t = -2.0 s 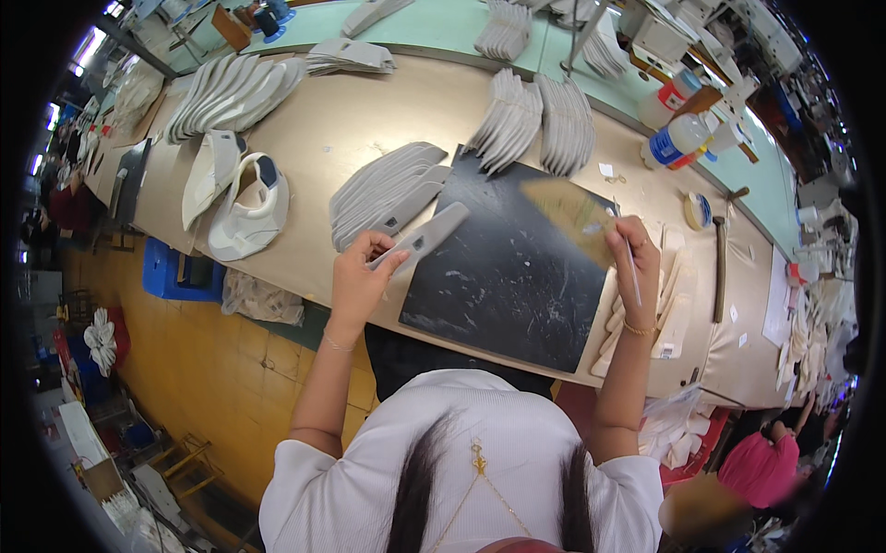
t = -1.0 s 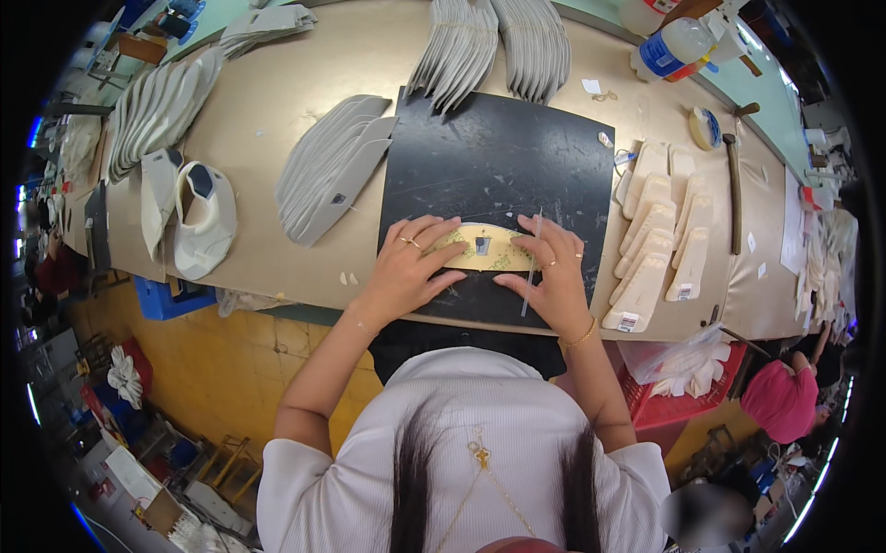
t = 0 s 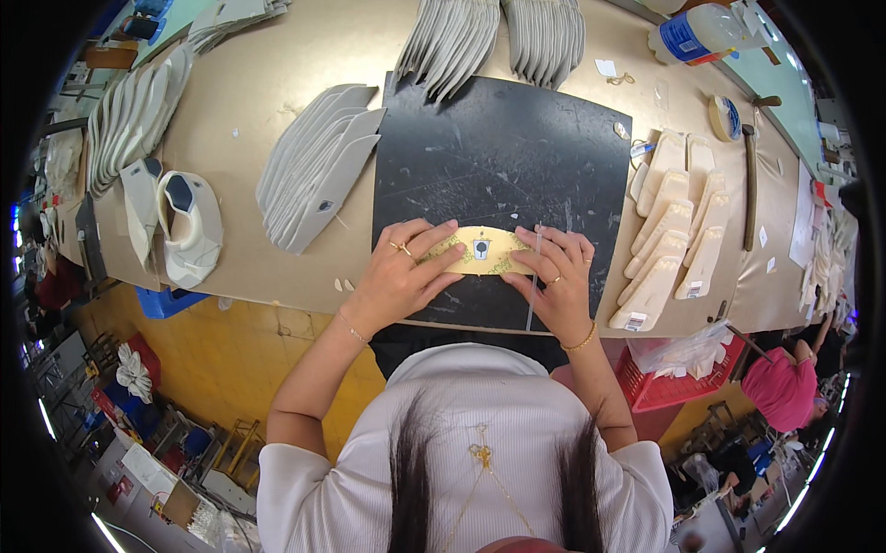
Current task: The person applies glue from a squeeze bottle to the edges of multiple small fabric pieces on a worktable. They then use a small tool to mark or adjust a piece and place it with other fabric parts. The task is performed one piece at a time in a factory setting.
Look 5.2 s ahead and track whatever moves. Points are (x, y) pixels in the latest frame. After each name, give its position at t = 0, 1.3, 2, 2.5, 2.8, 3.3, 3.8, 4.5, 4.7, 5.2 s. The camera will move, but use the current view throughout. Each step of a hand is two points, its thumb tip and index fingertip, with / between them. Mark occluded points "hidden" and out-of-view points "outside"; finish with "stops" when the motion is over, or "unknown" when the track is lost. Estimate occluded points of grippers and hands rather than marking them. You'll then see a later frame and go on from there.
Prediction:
yellow card template with cutout: (476, 250) (476, 251) (482, 254) (484, 290) (484, 282) (486, 282) (486, 281) (483, 286) (487, 291) (480, 266)
thin silver marking pen: (533, 279) (525, 224) (606, 267) (582, 308) (565, 231) (536, 229) (532, 229) (542, 293) (555, 250) (561, 238)
gray fabric piece with dark logo: (480, 247) (482, 245) (485, 243) (475, 251) (475, 246) (473, 243) (473, 242) (473, 245) (476, 245) (484, 194)
left hand: (455, 278)/(461, 250) (457, 268)/(466, 249) (451, 277)/(466, 257) (455, 305)/(468, 289) (460, 303)/(470, 283) (462, 303)/(471, 281) (461, 303)/(471, 281) (460, 308)/(463, 291) (463, 311)/(464, 295) (464, 293)/(464, 264)
right hand: (508, 276)/(518, 254) (488, 226)/(496, 223) (565, 222)/(554, 214) (548, 261)/(545, 243) (509, 228)/(511, 230) (488, 226)/(499, 227) (485, 225)/(498, 229) (515, 291)/(519, 258) (520, 262)/(532, 227) (530, 223)/(542, 220)

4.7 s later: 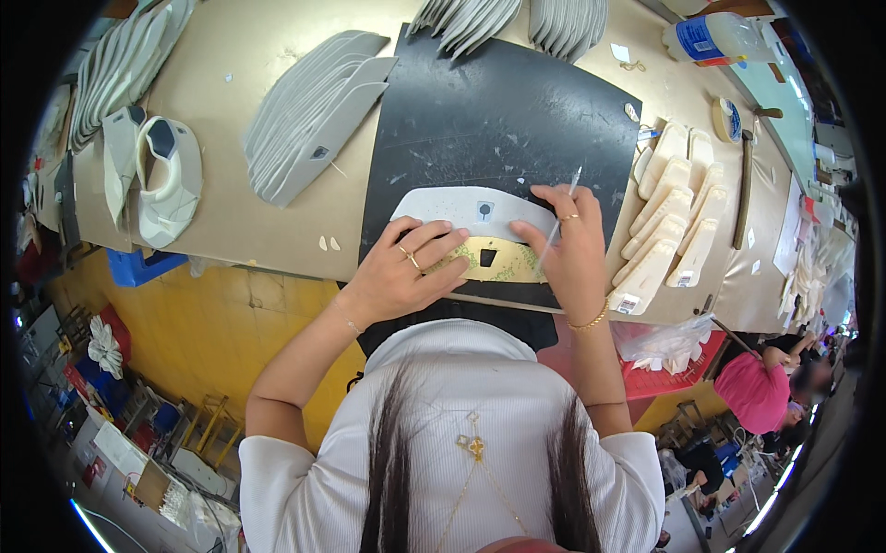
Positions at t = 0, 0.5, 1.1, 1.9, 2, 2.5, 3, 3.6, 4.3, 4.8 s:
yellow card template with cutout: (485, 259) (480, 232) stops
thin silver marking pen: (558, 221) (569, 208) (638, 234) (660, 203) (628, 183) (529, 122) (532, 125) (538, 127) (542, 136) (537, 129)
gray fabric piece with dark logo: (476, 210) (501, 170) hidden outside outside outside hidden hidden hidden hidden
left hand: (457, 279)/(460, 261) (459, 260)/(464, 227) (434, 249)/(422, 147) (381, 121)/(398, 52) (303, 8)/outside outside outside unknown
right hand: (520, 232)/(537, 196) (538, 189)/(551, 187) (549, 194)/(576, 190) (598, 146)/(587, 134) (585, 114)/(575, 109) (507, 114)/(524, 101) (513, 113)/(523, 106) (520, 113)/(528, 109) stops

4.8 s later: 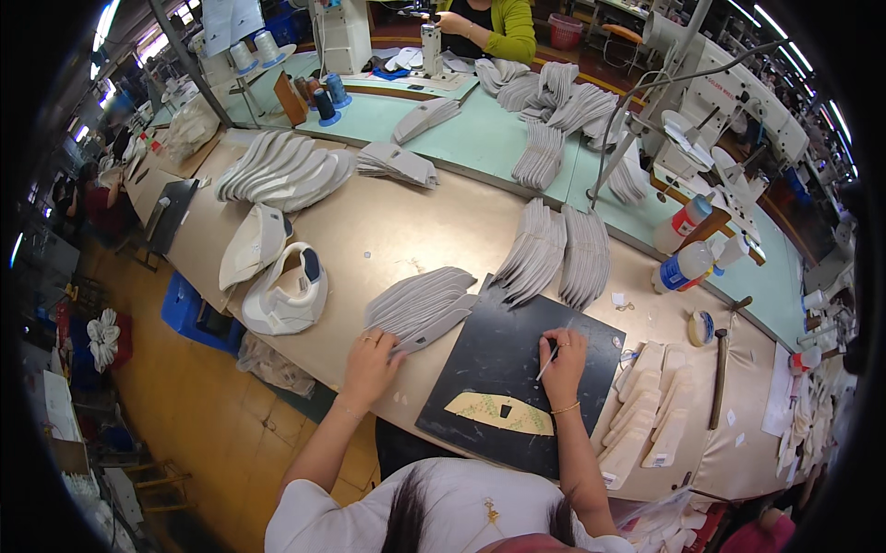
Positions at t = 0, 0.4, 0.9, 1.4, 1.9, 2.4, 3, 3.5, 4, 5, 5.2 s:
thin silver marking pen: (552, 354) (553, 351) (554, 349) (554, 349) (553, 349) (554, 349) (554, 349) (558, 353) (554, 356) (598, 382) (596, 357)
gray fabric piece with dark logo: (421, 15) (421, 15) (421, 15) (421, 15) (421, 15) (421, 15) (421, 15) (421, 15) (421, 15) (528, 354) (541, 343)
left hand: (402, 355)/(394, 345) (401, 351)/(391, 348) (400, 351)/(390, 348) (400, 351)/(389, 348) (401, 349)/(389, 348) (401, 351)/(390, 349) (400, 349)/(388, 348) (414, 284)/(404, 269) (476, 98)/(470, 122) (553, 385)/(554, 377) (470, 373)/(464, 364)

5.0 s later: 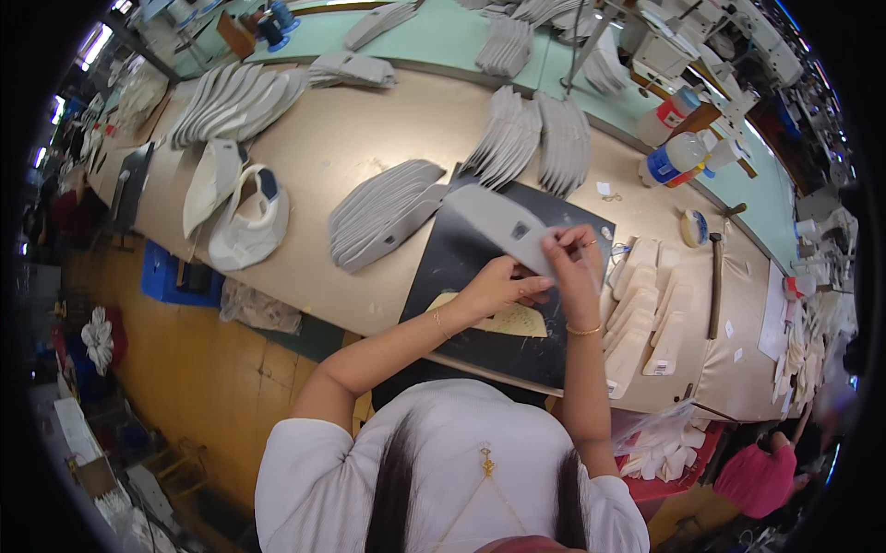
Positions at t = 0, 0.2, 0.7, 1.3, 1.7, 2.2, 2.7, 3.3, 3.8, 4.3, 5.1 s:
yellow card template with cutout: (496, 318) (496, 318) (485, 309) (585, 271) (484, 317) stops
thin silver marking pen: (590, 271) (585, 245) (536, 321) (640, 338) (536, 327) (531, 333) (530, 336) (531, 337) (554, 320) (525, 297) (553, 337)
gray fabric piece with dark logo: (504, 227) (523, 220) stops
gray fabric piece with dark logo: (393, 236) (393, 236) (400, 226) (483, 313) stops
left hand: (539, 275)/(540, 268) (447, 267)/(439, 258) (366, 257)/(357, 258) (448, 294)/(444, 287) (461, 340)/(464, 308) (460, 336)/(468, 309) (461, 335)/(471, 314) stops
right hand: (546, 239)/(560, 244) (561, 222)/(579, 218) (509, 322)/(526, 304) (625, 299)/(625, 298) (515, 319)/(522, 312) (502, 340)/(514, 315) (503, 340)/(514, 321) (506, 338)/(515, 319) (522, 299)/(520, 290) (494, 294)/(500, 297) (521, 308)/(524, 294)

